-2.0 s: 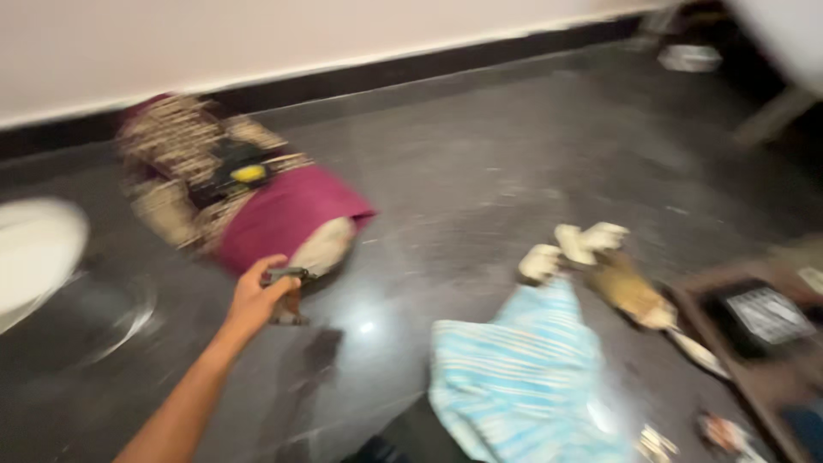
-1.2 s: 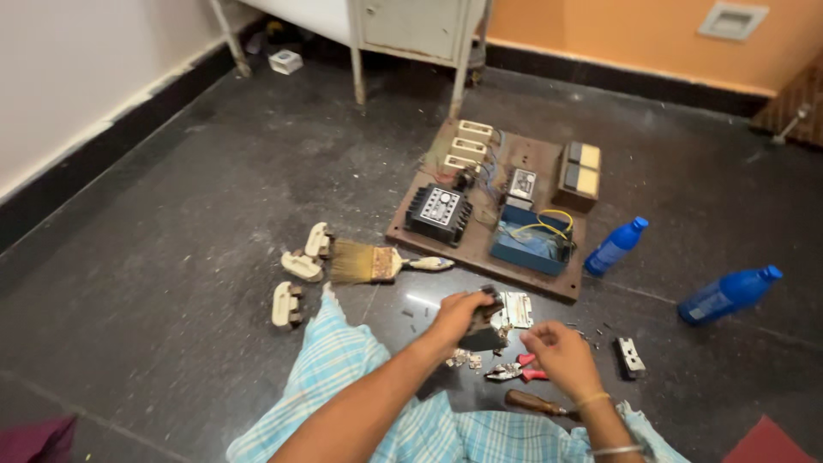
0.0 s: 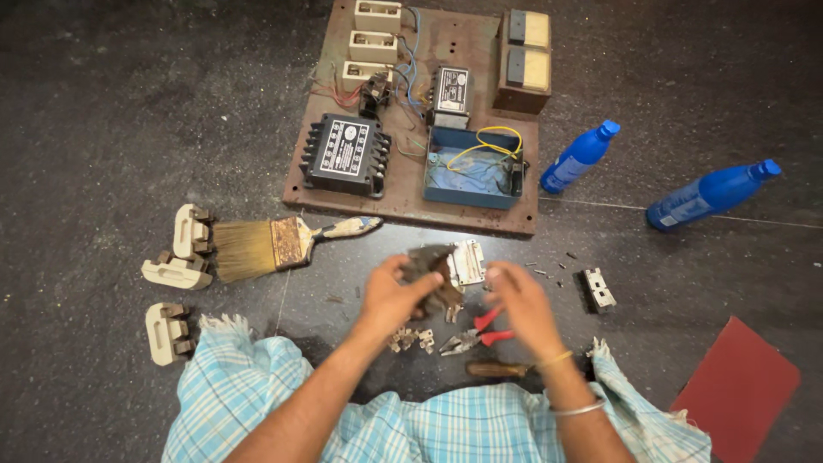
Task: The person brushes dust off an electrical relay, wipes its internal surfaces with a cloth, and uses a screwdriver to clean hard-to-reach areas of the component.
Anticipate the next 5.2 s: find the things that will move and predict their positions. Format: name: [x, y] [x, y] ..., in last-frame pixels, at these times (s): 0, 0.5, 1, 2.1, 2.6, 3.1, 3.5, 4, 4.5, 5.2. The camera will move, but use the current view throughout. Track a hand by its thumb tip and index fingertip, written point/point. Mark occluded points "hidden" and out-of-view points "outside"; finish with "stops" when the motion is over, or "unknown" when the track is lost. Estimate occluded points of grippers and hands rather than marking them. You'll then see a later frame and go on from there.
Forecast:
dark ribbed relay housing: [431, 273] [393, 248] [370, 259] [373, 243] [376, 258] stops
copper-coloured metal strip: hidden [446, 305] [448, 302] [459, 297] [459, 306] [460, 300] [456, 284] [448, 269] [454, 279] hidden
left hand: [438, 280]/[428, 267] [394, 249]/[385, 242] [369, 259]/[349, 251] [384, 254]/[347, 233] [444, 316]/[439, 292] [454, 308]/[459, 318] [459, 298]/[464, 299] [450, 280]/[455, 279] [458, 296]/[459, 293] [449, 300]/[447, 292]
right hand: [497, 276]/[490, 269] [439, 331]/[456, 282] [442, 324]/[466, 278] [467, 317]/[478, 317] [474, 312]/[477, 323] [472, 314]/[471, 321] [474, 303]/[470, 308] [478, 307]/[484, 306] [479, 289]/[485, 301] [493, 283]/[493, 286]

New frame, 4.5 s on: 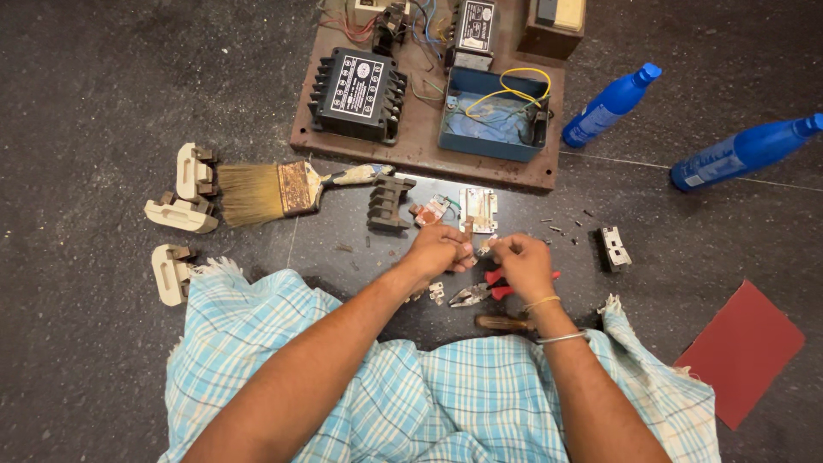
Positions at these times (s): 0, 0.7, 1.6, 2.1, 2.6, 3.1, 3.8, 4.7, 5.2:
dark ribbed relay housing: [390, 203] [390, 203] [390, 203] [393, 189] [410, 175] [399, 240] [393, 236] [392, 201] [400, 210]
grey cleaning cloth: hidden [439, 252] [605, 225] [544, 246] [589, 234] [437, 239] [419, 214] [413, 275] [423, 290]
copper-coloured metal strip: [468, 230] hidden [459, 248] [455, 248] [455, 248] hidden hidden hidden hidden
left hand: [470, 247]/[471, 246] [460, 252]/[459, 244] [466, 241]/[451, 228] [401, 206]/[369, 186] [395, 155]/[410, 164] [402, 213]/[413, 203] [409, 221]/[403, 193] [394, 205]/[377, 179] [415, 230]/[375, 197]
right hand: [492, 242]/[497, 254] [507, 237]/[506, 240] [644, 224]/[620, 200] [579, 210]/[578, 213] [646, 195]/[656, 205] [441, 281]/[420, 254] [425, 267]/[409, 256] [421, 206]/[416, 195] [447, 200]/[437, 217]

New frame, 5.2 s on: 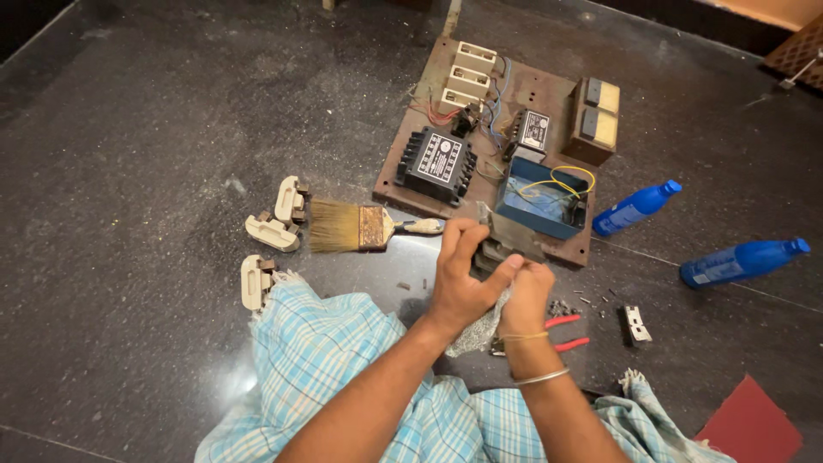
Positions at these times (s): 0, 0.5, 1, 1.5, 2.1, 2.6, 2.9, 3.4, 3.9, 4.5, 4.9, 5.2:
dark ribbed relay housing: [505, 244] [502, 249] [507, 237] [469, 227] [494, 234] [497, 237] [487, 249] [498, 247] [498, 254] [496, 264] stops
grey cleaning cloth: [481, 324] [488, 318] [498, 296] [513, 266] [487, 319] [486, 306] [511, 308] [479, 317] [529, 337] [525, 274] [516, 283] [517, 301]
left hand: [516, 260]/[488, 232] [513, 252]/[488, 228] [510, 240]/[491, 220] [446, 198]/[457, 201] [498, 237]/[484, 215] [507, 240]/[494, 224] [488, 216]/[487, 211] [495, 226]/[489, 231] [496, 223]/[498, 229] [480, 221]/[521, 242] [488, 230]/[512, 239] [491, 232]/[505, 241]
right hand: [510, 253]/[502, 264] [513, 247]/[502, 246] [518, 250]/[511, 250] [535, 256]/[525, 240] [499, 260]/[494, 249] [504, 279]/[507, 270] [523, 274]/[515, 263] [489, 278]/[487, 275] [544, 330]/[531, 314] [533, 264]/[538, 241] [531, 265]/[529, 245] [528, 271]/[517, 262]

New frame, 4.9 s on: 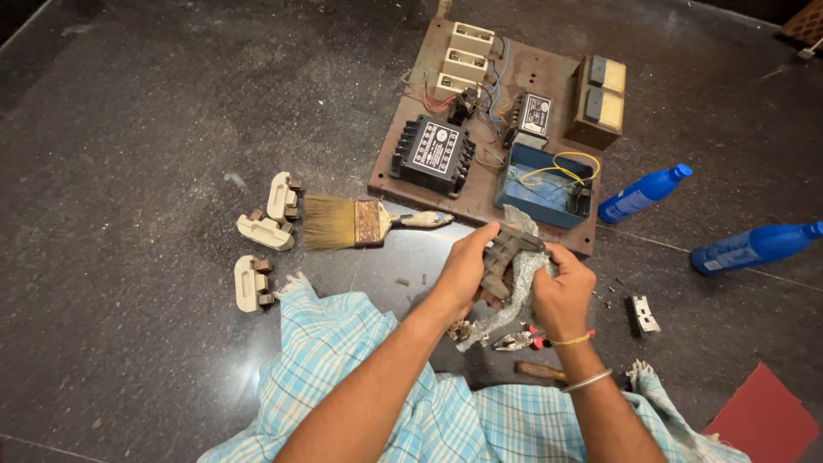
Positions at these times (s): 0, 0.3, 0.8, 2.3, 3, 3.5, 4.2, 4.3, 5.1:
dark ribbed relay housing: [505, 261] [504, 264] [513, 264] [497, 265] [503, 257] [501, 264] [482, 243] [483, 243] [495, 248]
grey cleaning cloth: [519, 280] [521, 298] [541, 269] [539, 263] [534, 283] [500, 320] [640, 304] [664, 329] [608, 276]
left hand: [488, 226]/[514, 235] [492, 229]/[507, 236] [501, 233]/[508, 214] [492, 227]/[521, 247] [489, 223]/[522, 220] [496, 238]/[508, 236] [464, 208]/[500, 206] [463, 209]/[498, 208] [472, 204]/[527, 201]
right hand: [534, 261]/[532, 241] [532, 267]/[520, 257] [536, 270]/[544, 242] [540, 289]/[548, 292] [539, 290]/[533, 267] [511, 296]/[508, 274] [710, 285]/[698, 283] [722, 292]/[714, 294] [635, 278]/[637, 273]

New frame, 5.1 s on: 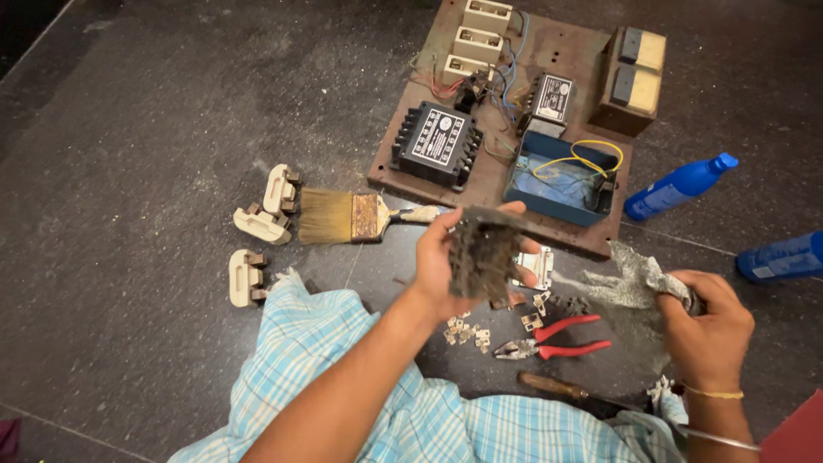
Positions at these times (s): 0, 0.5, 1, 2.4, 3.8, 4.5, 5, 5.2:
dark ribbed relay housing: [486, 255] [540, 296] [508, 270] [532, 284] [513, 278] [533, 286] [535, 284] [547, 289]
grey cleaning cloth: [633, 283] [644, 277] [594, 282] [522, 347] [541, 329] [526, 350] [522, 352] [528, 359]
left hand: [459, 204]/[524, 199] [500, 229]/[571, 235] [488, 226]/[522, 219] [531, 257]/[531, 240] [499, 234]/[534, 253] [522, 254]/[525, 247] [528, 261]/[523, 243] [542, 275]/[536, 249]
right hand: [666, 287]/[669, 281] [668, 289]/[670, 280] [616, 286]/[627, 275] [532, 291]/[525, 275] [551, 284]/[546, 271] [555, 276]/[541, 269] [545, 276]/[531, 265] [561, 281]/[548, 274]

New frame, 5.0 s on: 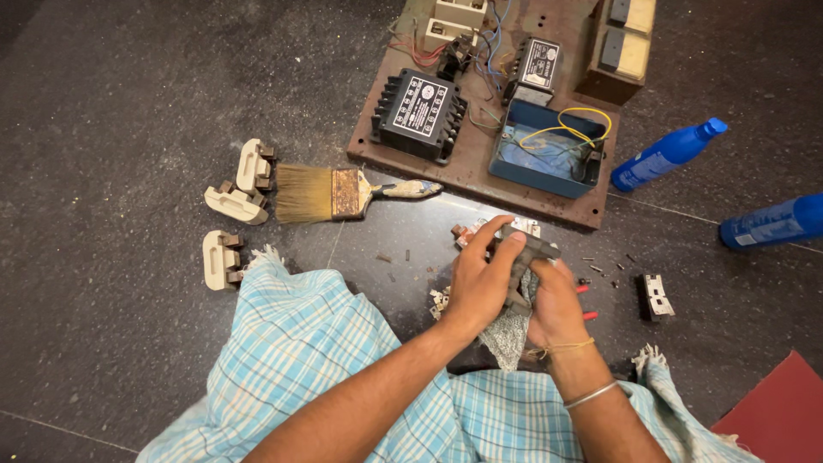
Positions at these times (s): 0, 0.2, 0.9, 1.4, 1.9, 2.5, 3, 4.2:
dark ribbed relay housing: [523, 261] [535, 267] [493, 241] [494, 243] [520, 259] [502, 256] [526, 263] [505, 259]
grey cleaning cloth: [509, 329] [515, 336] [548, 288] [549, 281] [512, 334] [517, 312] [513, 338] [525, 310]
left hand: [517, 237]/[511, 220] [532, 252]/[525, 226] [468, 206]/[504, 226] [469, 201]/[517, 216] [510, 230]/[524, 209] [484, 218]/[503, 209] [514, 243]/[515, 217] [487, 218]/[504, 205]
right hand: [532, 253]/[519, 243] [548, 258]/[536, 252] [590, 254]/[573, 245] [590, 253]/[582, 244] [528, 260]/[523, 242] [542, 253]/[531, 245] [530, 260]/[524, 241] [540, 253]/[532, 247]

